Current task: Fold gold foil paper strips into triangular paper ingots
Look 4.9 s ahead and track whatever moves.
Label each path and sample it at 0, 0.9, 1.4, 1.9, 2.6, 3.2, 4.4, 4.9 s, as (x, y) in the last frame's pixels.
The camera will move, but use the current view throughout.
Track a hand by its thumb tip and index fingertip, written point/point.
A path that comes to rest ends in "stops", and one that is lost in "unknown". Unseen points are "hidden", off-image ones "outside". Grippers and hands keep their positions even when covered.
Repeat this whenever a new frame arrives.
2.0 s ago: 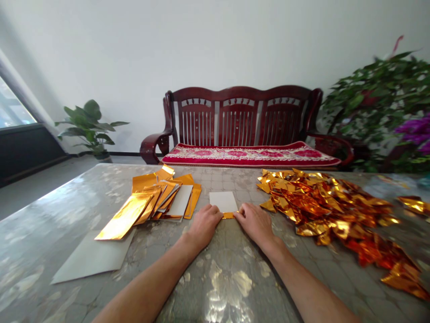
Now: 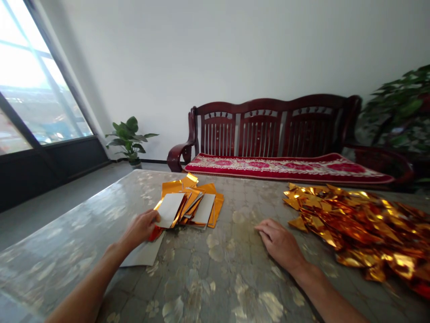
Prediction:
gold foil sheet with white back: (204, 208) (208, 204) (206, 198) (178, 202) (178, 202) (174, 208) stops
gold foil sheet with white back: hidden hidden hidden (206, 208) (206, 208) (210, 207) (248, 221) (250, 220)
left hand: (151, 223)/(158, 222) (210, 216)/(206, 212) (205, 206)/(205, 206) (173, 198)/(173, 195) (177, 213)/(174, 213) (206, 217)/(203, 223) (240, 231)/(242, 232) (242, 230)/(242, 235)

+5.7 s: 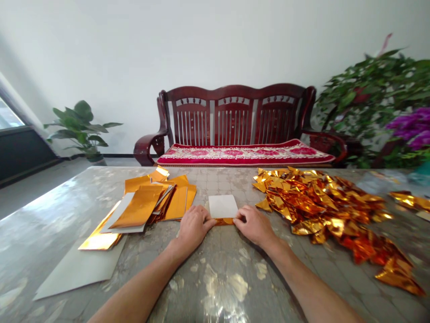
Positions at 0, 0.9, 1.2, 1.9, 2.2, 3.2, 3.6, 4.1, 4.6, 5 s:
gold foil sheet with white back: (222, 209) (223, 210) (223, 210) (224, 209) (222, 208) (211, 218) (215, 227) (221, 219) (227, 196) (226, 204)
left hand: (214, 220)/(209, 224) (212, 221)/(209, 225) (211, 219)/(208, 226) (217, 229)/(226, 226) (220, 231)/(226, 226) (221, 237)/(225, 241) (226, 219)/(229, 205) (225, 198)/(226, 199) (219, 201)/(222, 204) (216, 213)/(220, 217)
right hand: (237, 219)/(239, 223) (237, 217)/(240, 222) (238, 217)/(240, 222) (243, 214)/(243, 214) (233, 215)/(235, 208) (234, 218)/(238, 212) (235, 218)/(239, 213) (239, 209)/(238, 207) (250, 202)/(242, 200) (241, 213)/(236, 216)

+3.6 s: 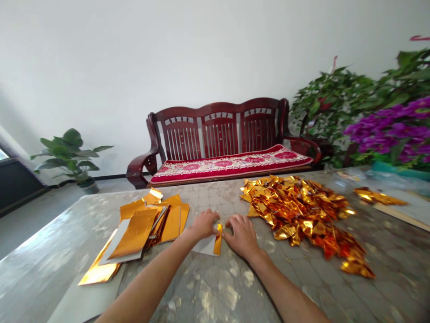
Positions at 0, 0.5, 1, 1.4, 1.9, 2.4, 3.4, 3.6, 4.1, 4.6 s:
gold foil sheet with white back: (209, 242) (214, 234) (216, 212) (217, 219) stops
left hand: (217, 233)/(219, 219) (214, 214)/(215, 214) (206, 219)/(210, 222) (208, 229)/(211, 232) (212, 232)/(213, 236) (210, 227)/(207, 234) (210, 227)/(205, 232) (210, 227)/(204, 231) (214, 233)/(216, 232) (214, 239)/(216, 235)
right hand: (224, 232)/(228, 226) (227, 223)/(226, 221) (232, 217)/(226, 216) (230, 226)/(226, 229) (227, 228)/(227, 232) (226, 224)/(227, 229) (228, 225)/(226, 224) (228, 225)/(226, 223) (225, 225)/(225, 226) (222, 231)/(221, 232)

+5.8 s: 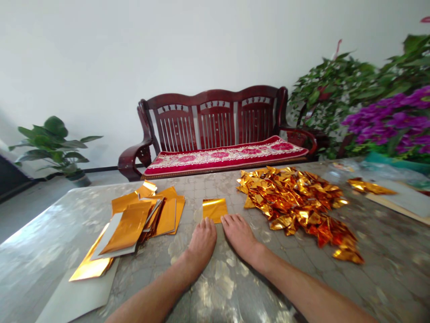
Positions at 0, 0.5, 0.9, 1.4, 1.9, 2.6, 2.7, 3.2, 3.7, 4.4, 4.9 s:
left hand: (208, 231)/(212, 226) (205, 232)/(207, 226) (208, 240)/(210, 240) (209, 242)/(213, 241) (213, 238)/(214, 239) (208, 212)/(211, 214) (206, 214)/(208, 216) (213, 233)/(213, 233) (210, 223)/(209, 229) (209, 220)/(205, 224) (209, 220)/(204, 223)
right hand: (227, 225)/(221, 220) (232, 226)/(224, 219) (233, 214)/(229, 214) (232, 215)/(227, 211) (225, 215)/(226, 200) (223, 214)/(217, 206) (225, 215)/(220, 213) (224, 229)/(224, 231) (226, 225)/(225, 228) (228, 221)/(226, 221) (227, 222)/(226, 222)

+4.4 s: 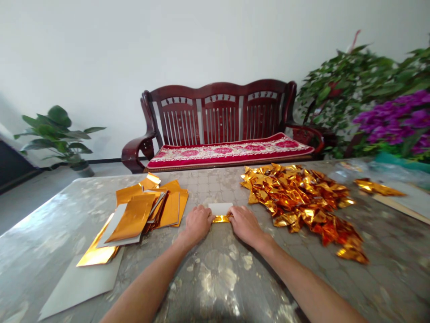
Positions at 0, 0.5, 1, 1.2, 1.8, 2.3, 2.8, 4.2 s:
gold foil sheet with white back: (220, 213) (221, 213) (221, 212) (221, 211) (221, 212) (227, 223) (217, 230) (219, 226)
left hand: (213, 214)/(209, 218) (213, 214)/(207, 217) (212, 216)/(214, 214) (216, 222)/(217, 223) (212, 232)/(217, 222) (216, 225)/(218, 214) (213, 218)/(220, 211) (217, 243)/(220, 227)
right hand: (232, 216)/(229, 216) (231, 217)/(229, 217) (228, 219)/(225, 219) (227, 223)/(223, 220) (240, 226)/(229, 218) (224, 250)/(220, 244) (228, 220)/(220, 220) (225, 234)/(227, 227)

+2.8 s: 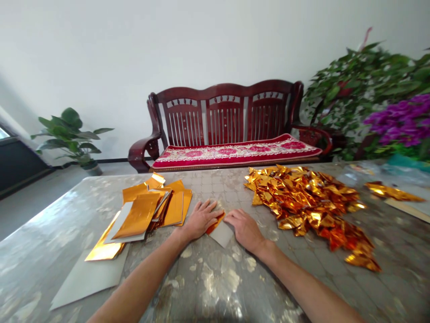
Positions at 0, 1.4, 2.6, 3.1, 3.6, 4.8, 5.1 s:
gold foil sheet with white back: (220, 231) (222, 226) (220, 221) stops
left hand: (216, 218)/(224, 211) (220, 244)/(223, 228) (211, 222)/(210, 227) (209, 222)/(209, 224) (208, 220)/(207, 223) (207, 219)/(205, 223) (206, 219)/(205, 218)
right hand: (232, 221)/(224, 221) (229, 235)/(230, 228) (228, 217)/(231, 221) (228, 217)/(231, 221) (228, 217)/(232, 221) (231, 215)/(233, 218) (231, 215)/(232, 215)

